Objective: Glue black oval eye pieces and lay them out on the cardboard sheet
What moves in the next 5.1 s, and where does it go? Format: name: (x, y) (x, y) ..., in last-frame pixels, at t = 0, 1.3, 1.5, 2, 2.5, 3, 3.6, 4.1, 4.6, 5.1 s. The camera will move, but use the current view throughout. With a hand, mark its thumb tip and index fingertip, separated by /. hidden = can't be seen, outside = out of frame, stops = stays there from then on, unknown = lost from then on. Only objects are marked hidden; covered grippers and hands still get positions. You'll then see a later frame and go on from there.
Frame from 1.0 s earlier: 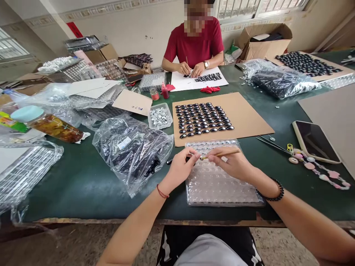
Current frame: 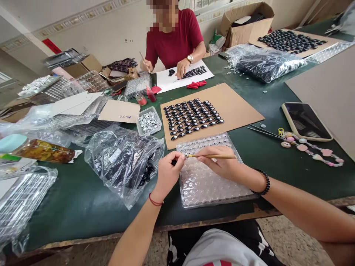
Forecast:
wooden pick-up stick with yellow tip: (212, 156) (217, 161) (212, 165) (212, 168) (209, 148) (201, 153) (204, 141) (206, 139) (206, 140) (212, 131)
black oval eye piece: (183, 157) (184, 160) (186, 160) (187, 161) (193, 164) (193, 160) (196, 152) (196, 149) (196, 149) (200, 141)
handful of black oval pieces: hidden hidden hidden hidden hidden hidden hidden hidden (149, 171) (141, 168)
left hand: (183, 155)/(183, 162) (192, 162)/(190, 159) (193, 163)/(194, 156) (194, 163)/(195, 157) (193, 161)/(198, 162) (193, 162)/(191, 155) (169, 170)/(171, 163) (151, 171)/(154, 163) (152, 177)/(149, 170) (145, 161)/(146, 158)
right hand: (199, 158)/(197, 158) (203, 162)/(199, 163) (200, 165)/(198, 167) (199, 168)/(198, 169) (203, 150)/(207, 162) (196, 160)/(194, 160) (201, 151)/(198, 150) (201, 148)/(198, 147) (200, 149)/(198, 148) (206, 140)/(203, 139)

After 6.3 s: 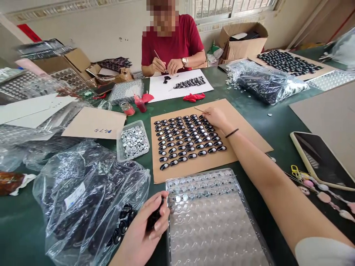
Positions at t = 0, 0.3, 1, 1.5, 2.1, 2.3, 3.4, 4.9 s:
wooden pick-up stick with yellow tip: (203, 112) (216, 97) (186, 231) (209, 237) (216, 232) (220, 232) (227, 231) (234, 264)
black oval eye piece: hidden hidden hidden hidden (175, 221) (175, 223) (177, 223) (183, 232)
handful of black oval pieces: (155, 217) (156, 221) (146, 223) (154, 226) (164, 229) (164, 230) (167, 234) (172, 238)
left hand: (161, 199)/(165, 196) (164, 202)/(170, 200) (149, 205)/(157, 203) (182, 224)/(189, 209) (179, 221)/(180, 228) (177, 223)/(178, 232) (186, 234)/(189, 212) (195, 239)/(194, 220)
right hand: (203, 114)/(203, 116) (209, 102)/(204, 113) (177, 237)/(174, 238) (201, 235)/(193, 232) (202, 238)/(201, 233) (205, 236)/(204, 234) (211, 234)/(207, 235) outside/(208, 265)

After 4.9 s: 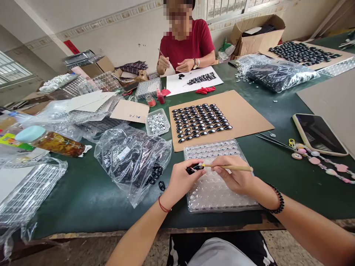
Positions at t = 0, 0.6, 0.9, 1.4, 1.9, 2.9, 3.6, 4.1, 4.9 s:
wooden pick-up stick with yellow tip: (227, 167) (222, 168) (221, 150) (210, 154) (221, 92) (219, 92) (243, 139) (237, 144) (232, 163)
black oval eye piece: (197, 168) (196, 166) (199, 171) (199, 170) (214, 99) hidden hidden hidden hidden
handful of black oval pieces: (190, 171) (189, 170) (192, 174) (193, 174) (183, 169) (178, 166) (179, 168) (185, 167) (190, 171)
left hand: (205, 171)/(204, 162) (204, 169)/(204, 162) (206, 173)/(207, 168) (207, 174)/(208, 164) (191, 162)/(189, 156) (183, 153)/(185, 151) (184, 156)/(187, 153) (199, 164)/(198, 165) (203, 168)/(204, 165)
right hand: (215, 168)/(212, 171) (211, 170)/(210, 173) (215, 149)/(218, 161) (207, 168)/(203, 163) (217, 100)/(215, 98) (213, 93)/(211, 103) (233, 140)/(238, 147) (220, 149)/(220, 150) (217, 166)/(215, 169)

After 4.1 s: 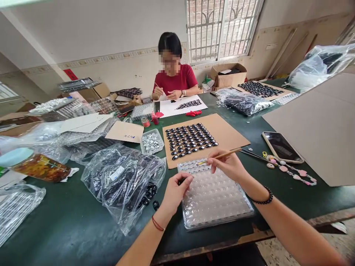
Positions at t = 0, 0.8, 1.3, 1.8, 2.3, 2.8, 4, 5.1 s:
wooden pick-up stick with yellow tip: (221, 156) (220, 172) (224, 177) (224, 177) (224, 173) (227, 164) (223, 176) (218, 163)
handful of black oval pieces: (181, 181) (185, 185) (187, 186) (187, 186) (188, 186) hidden (191, 181) (190, 180)
left hand: (193, 176)/(192, 179) (197, 180)/(197, 178) (199, 182)/(199, 179) (199, 183)/(199, 179) (198, 182)/(198, 177) (158, 139)/(154, 133) (206, 181)/(204, 175) (198, 174)/(201, 175)
right hand: (209, 161)/(210, 162) (208, 176)/(207, 179) (209, 179)/(208, 181) (210, 179)/(210, 182) (210, 175)/(210, 179) (216, 168)/(216, 173) (208, 177)/(209, 181) (213, 165)/(214, 177)

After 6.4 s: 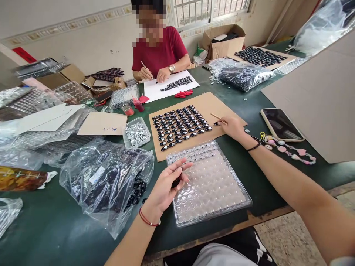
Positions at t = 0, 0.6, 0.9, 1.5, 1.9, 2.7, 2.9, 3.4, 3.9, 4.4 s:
wooden pick-up stick with yellow tip: (220, 120) (216, 124) (219, 118) (214, 139) (213, 141) (214, 187) (214, 180) (225, 175) (227, 179) (228, 178)
black oval eye piece: hidden hidden hidden hidden hidden hidden (185, 178) (192, 179) (189, 185) (188, 182)
handful of black oval pieces: (176, 181) (173, 177) (172, 177) (173, 179) (175, 181) (182, 186) (176, 182) (184, 187) (181, 189) (180, 187)
left hand: (184, 169)/(186, 161) (177, 164)/(181, 163) (175, 164)/(182, 161) (178, 166)/(180, 168) (182, 169)/(180, 175) (191, 180)/(193, 188) (187, 174)/(187, 182) (198, 185)/(198, 180) (197, 190)/(197, 183) (196, 187)/(197, 180)
right hand: (220, 123)/(218, 124) (218, 125)/(215, 126) (218, 120)/(217, 124) (208, 143)/(215, 150) (207, 146)/(214, 153) (197, 191)/(201, 190) (200, 185)/(200, 185) (209, 176)/(207, 181) (210, 183)/(208, 187) (212, 183)/(211, 187)

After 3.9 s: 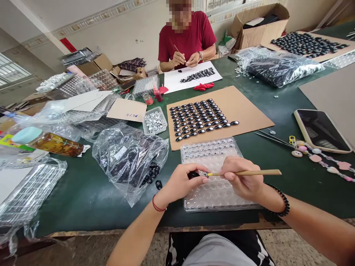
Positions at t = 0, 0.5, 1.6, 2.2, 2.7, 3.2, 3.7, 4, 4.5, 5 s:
wooden pick-up stick with yellow tip: (244, 173) (246, 173) (243, 167) (258, 155) (247, 157) (235, 165) (228, 171) (227, 178) (218, 153) (218, 154)
black oval eye piece: (201, 174) (200, 170) (201, 169) (199, 164) (197, 160) (201, 165) (200, 166) (200, 164) (201, 167) (203, 171)
handful of black oval pieces: (192, 175) (192, 173) (194, 172) (192, 166) (191, 162) (194, 169) (193, 169) (192, 168) (193, 170) (195, 174)
left hand: (209, 179)/(209, 173) (208, 176)/(209, 170) (210, 172)/(211, 168) (173, 135)/(173, 133) (205, 162)/(202, 160) (208, 170)/(207, 164) (206, 168)/(208, 162) (204, 168)/(207, 162) (209, 168)/(208, 164) (213, 175)/(213, 166)
right hand: (224, 174)/(222, 178) (227, 175)/(224, 178) (229, 169)/(226, 174) (244, 154)/(237, 162) (230, 157)/(226, 161) (220, 166)/(218, 168) (216, 171)/(213, 172) (212, 178)/(212, 177) (212, 158)/(215, 166) (209, 168)/(205, 165)

